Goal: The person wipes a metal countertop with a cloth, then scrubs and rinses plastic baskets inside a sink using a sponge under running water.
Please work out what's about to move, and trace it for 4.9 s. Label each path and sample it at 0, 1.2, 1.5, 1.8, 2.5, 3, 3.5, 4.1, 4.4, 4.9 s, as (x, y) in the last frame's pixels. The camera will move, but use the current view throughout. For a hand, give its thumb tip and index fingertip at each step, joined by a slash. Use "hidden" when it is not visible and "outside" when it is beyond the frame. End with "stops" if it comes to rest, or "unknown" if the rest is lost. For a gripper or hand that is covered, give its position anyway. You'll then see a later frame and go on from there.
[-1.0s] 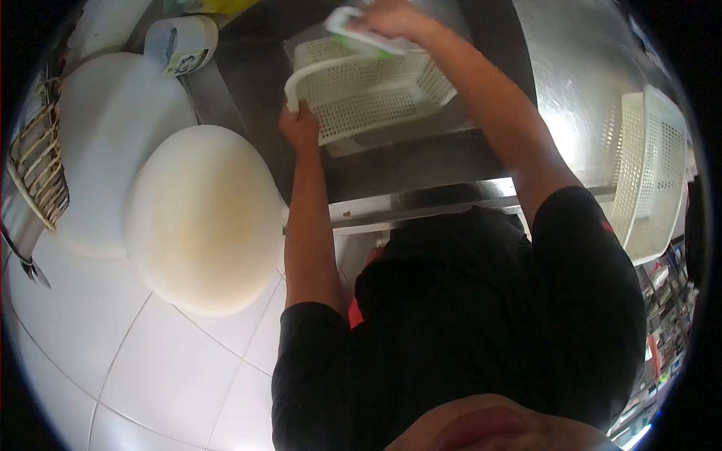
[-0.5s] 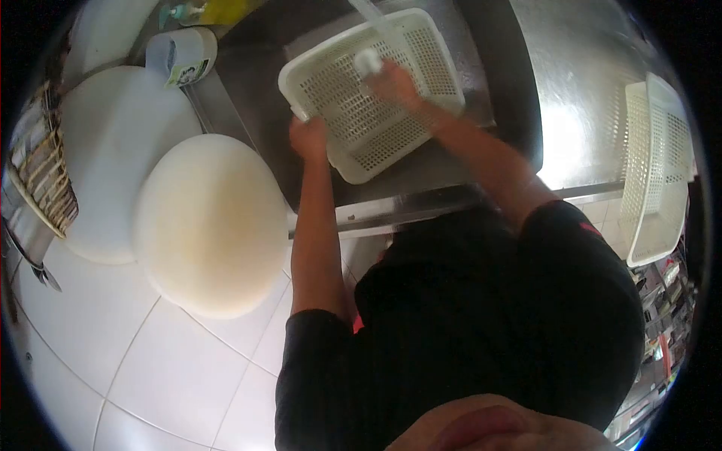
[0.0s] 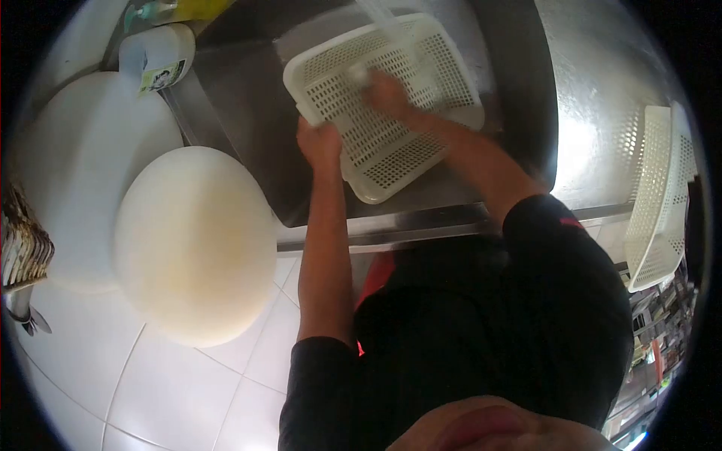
white perforated plastic basket: (384, 107) (378, 102) (383, 92) (383, 91) (362, 108) (254, 138) (257, 188) (247, 186) (267, 150) (350, 370)
white scrub brush with green bristles: (367, 79) (417, 46) (346, 55) (366, 45) (401, 64) outside hidden hidden hidden hidden
left hand: (325, 122)/(318, 107) (322, 127)/(314, 113) (327, 122)/(318, 109) (330, 125)/(322, 112) (312, 136)/(303, 123) (236, 192)/(202, 172) (244, 247)/(201, 238) (222, 242)/(200, 227) (205, 227)/(189, 206) (218, 278)/(197, 255)
right hand: (372, 86)/(374, 75) (402, 48)/(409, 50) (342, 56)/(348, 55) (364, 54)/(370, 54) (387, 77)/(393, 65) (329, 8)/outside (112, 21)/(116, 8) outside (394, 85)/(397, 66) (451, 355)/(363, 392)

